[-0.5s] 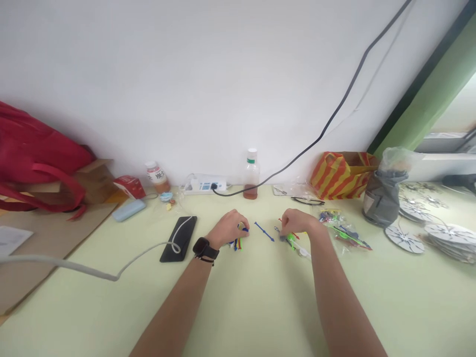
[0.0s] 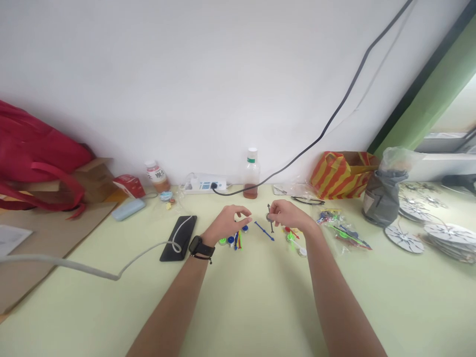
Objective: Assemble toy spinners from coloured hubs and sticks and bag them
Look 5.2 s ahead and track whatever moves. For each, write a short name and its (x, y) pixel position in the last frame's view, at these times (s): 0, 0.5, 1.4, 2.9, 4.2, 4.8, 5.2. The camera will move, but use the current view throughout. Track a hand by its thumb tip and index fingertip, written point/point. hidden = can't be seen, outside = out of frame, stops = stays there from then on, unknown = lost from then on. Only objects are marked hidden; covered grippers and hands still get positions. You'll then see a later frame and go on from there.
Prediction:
black hub: (269, 217) (251, 206) (252, 222) (255, 230) stops
black stick: (270, 218) (254, 207) (258, 215) (271, 230) stops
red hub: (288, 230) hidden hidden (267, 213) (253, 244) (250, 237) (248, 232)
red stick: (294, 234) hidden hidden (268, 211) (268, 227) stops
left hand: (252, 220)/(251, 217) (255, 210)/(253, 205) (256, 226)/(254, 225) (257, 223)/(256, 212) (253, 250)/(256, 250) (252, 238)/(249, 229) (251, 237)/(252, 228)
right hand: (271, 219)/(272, 218) (257, 197)/(255, 200) (260, 220)/(257, 220) (268, 214)/(267, 213) (272, 225)/(267, 222) (290, 229)/(296, 225) (293, 229)/(297, 227)

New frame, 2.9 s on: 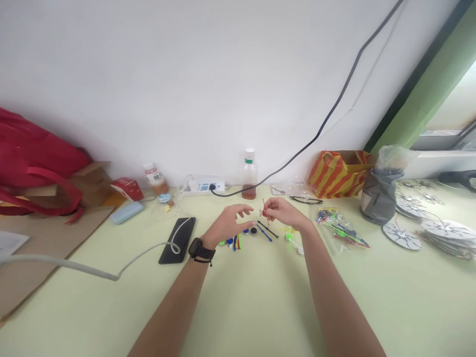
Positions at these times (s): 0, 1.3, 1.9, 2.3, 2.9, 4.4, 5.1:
red hub: (265, 213) (252, 244) (249, 237) (247, 232) hidden (245, 233) (245, 233)
red stick: (266, 211) (267, 226) stops
green hub: (289, 238) (289, 238) (289, 238) (292, 234) (290, 231) (255, 212) (257, 238)
green stick: (294, 245) (294, 245) (294, 245) (292, 240) (289, 234) (254, 208) (264, 228)
left hand: (256, 224)/(254, 213) (252, 251)/(255, 251) (251, 238)/(248, 229) (250, 237)/(251, 228) (249, 236)/(256, 229) (255, 222)/(254, 220) (257, 245)/(258, 241)
right hand: (266, 214)/(265, 213) (270, 225)/(266, 222) (289, 229)/(295, 225) (292, 228)/(295, 226) (291, 222)/(293, 221) (258, 214)/(256, 215) (277, 219)/(274, 217)

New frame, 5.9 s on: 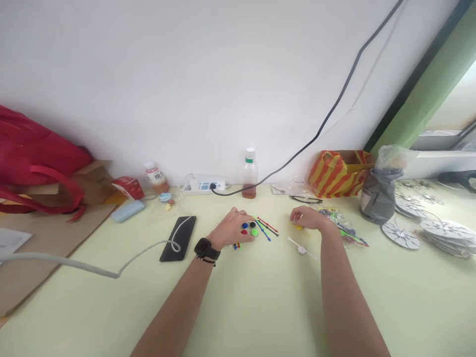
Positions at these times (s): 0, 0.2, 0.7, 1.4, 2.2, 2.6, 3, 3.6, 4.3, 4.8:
yellow hub: (299, 227) (295, 224) (286, 211) (254, 221) (253, 205) (250, 229) (249, 244) (247, 242) (243, 239) (243, 239)
yellow stick: hidden (293, 222) (290, 218) (262, 232) (255, 203) (265, 213) (266, 224) (266, 232) (259, 232) (259, 232)
white hub: (301, 250) (301, 250) (301, 250) (301, 250) (301, 250) (301, 250) (301, 250) (301, 250) (301, 250) (279, 226)
white stick: (295, 244) (295, 244) (295, 244) (295, 244) (295, 244) (295, 244) (295, 244) (295, 244) (295, 244) (276, 221)
left hand: (255, 240)/(257, 223) (256, 238)/(259, 226) (246, 235)/(250, 224) (246, 235)/(250, 224) (254, 210)/(256, 204) (253, 235)/(253, 230) (248, 249)/(249, 247) (251, 238)/(249, 228) (248, 235)/(251, 227) (255, 222)/(254, 216)
right hand: (297, 226)/(292, 223) (297, 224)/(291, 223) (289, 219)/(288, 217) (260, 235)/(260, 231) (256, 208)/(255, 206) (266, 216)/(260, 211) (266, 225)/(266, 222) (265, 233)/(261, 224) (274, 229)/(276, 224) (278, 235)/(281, 235)

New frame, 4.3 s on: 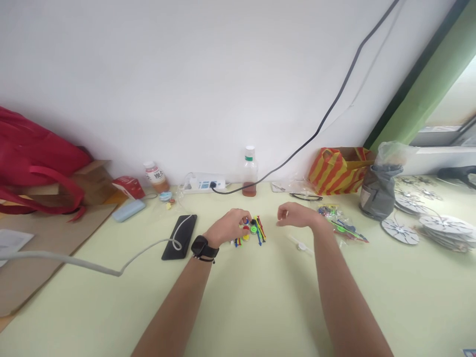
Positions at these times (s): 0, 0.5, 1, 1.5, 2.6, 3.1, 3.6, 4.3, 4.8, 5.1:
clear plastic bag: hidden hidden hidden hidden (328, 218) (328, 218) (328, 218) (328, 218) (326, 215) (313, 215)
white hub: (301, 246) (280, 224) (254, 209) (255, 238) (250, 237) stops
white stick: (295, 241) (277, 219) (256, 208) (269, 225) (266, 229) hidden hidden hidden (259, 235) (259, 235)
left hand: (249, 232)/(251, 225) (256, 219)/(255, 214) (256, 218)/(256, 219) (257, 244)/(257, 240) (235, 207)/(236, 204) (238, 231)/(238, 217) (238, 232)/(241, 219) (240, 235)/(242, 221) (218, 215)/(224, 206) (228, 220)/(230, 210)
right hand: (275, 226)/(276, 222) (278, 232)/(282, 232) (257, 216)/(258, 214) (272, 227)/(268, 222) (270, 228)/(269, 230) (256, 229)/(251, 222) (244, 233)/(242, 220) (249, 232)/(247, 220) (327, 205)/(334, 206) (318, 210)/(319, 206)

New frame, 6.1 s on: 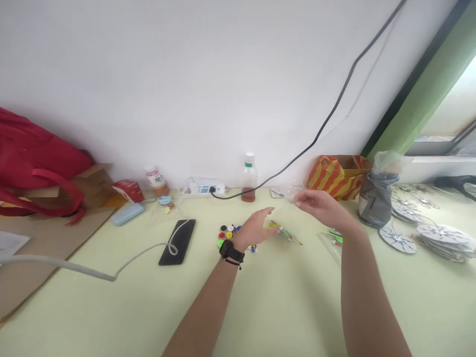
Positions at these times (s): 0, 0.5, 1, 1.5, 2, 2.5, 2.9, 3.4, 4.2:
clear plastic bag: (288, 213) (305, 190) (298, 193) stops
yellow hub: hidden hidden (276, 238) (278, 237) (275, 235) (267, 218) (264, 217) (264, 231) hidden
yellow stick: hidden hidden hidden (284, 241) (279, 236) (269, 222) (267, 214) (272, 228) (280, 234)
black hub: hidden (284, 231) (284, 231) (287, 231) (287, 231) hidden hidden hidden (284, 221)
black stick: hidden (290, 232) (285, 230) (281, 229) (281, 228) hidden hidden hidden (280, 216)
green spinner: hidden (291, 239) (291, 239) (291, 239) (302, 242) hidden hidden hidden (313, 242)
left hand: (279, 232)/(275, 210) (277, 234)/(282, 231) (273, 235)/(282, 228) (279, 241)/(284, 231) (276, 239)/(274, 235) (269, 221)/(267, 220) (268, 223)/(267, 219) (265, 235)/(267, 233) (268, 219)/(269, 216)
right hand: (296, 204)/(296, 204) (322, 195)/(324, 188) (291, 218)/(284, 219) (293, 238)/(287, 231) (292, 244)/(288, 243) (272, 226)/(271, 227) (266, 220)/(266, 217) (278, 234)/(273, 228) (286, 222)/(281, 219)

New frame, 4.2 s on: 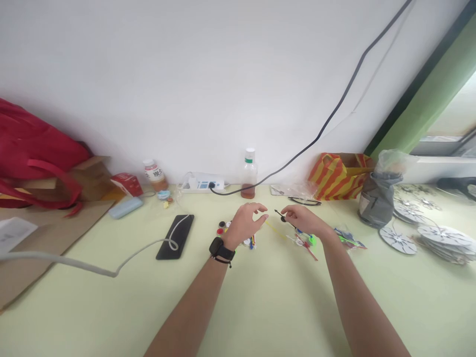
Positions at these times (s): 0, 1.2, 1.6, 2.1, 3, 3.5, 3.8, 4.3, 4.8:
black hub: (283, 218) (270, 227) (268, 232) (266, 225) stops
black stick: (280, 213) (280, 213) (273, 221) (272, 222) (285, 231) stops
blue hub: (299, 231) hidden hidden hidden (280, 212) (265, 214) (267, 221) (268, 225) (268, 242)
blue stick: hidden hidden hidden hidden (281, 213) (265, 209) (272, 228) (269, 209) (281, 218)
left hand: (268, 216)/(269, 213) (274, 232)/(275, 231) (272, 237)/(275, 236) (268, 229)/(272, 228) (271, 217)/(272, 210) (268, 221)/(268, 220) (267, 226)/(267, 225) (266, 225)/(267, 225) (267, 244)/(270, 245)
right hand: (286, 220)/(281, 216) (283, 221)/(276, 218) (282, 227)/(278, 228) (278, 229)/(275, 231) (279, 209)/(281, 210) (268, 220)/(266, 217) (271, 219)/(268, 220) (272, 218)/(269, 218) (284, 224)/(278, 223)

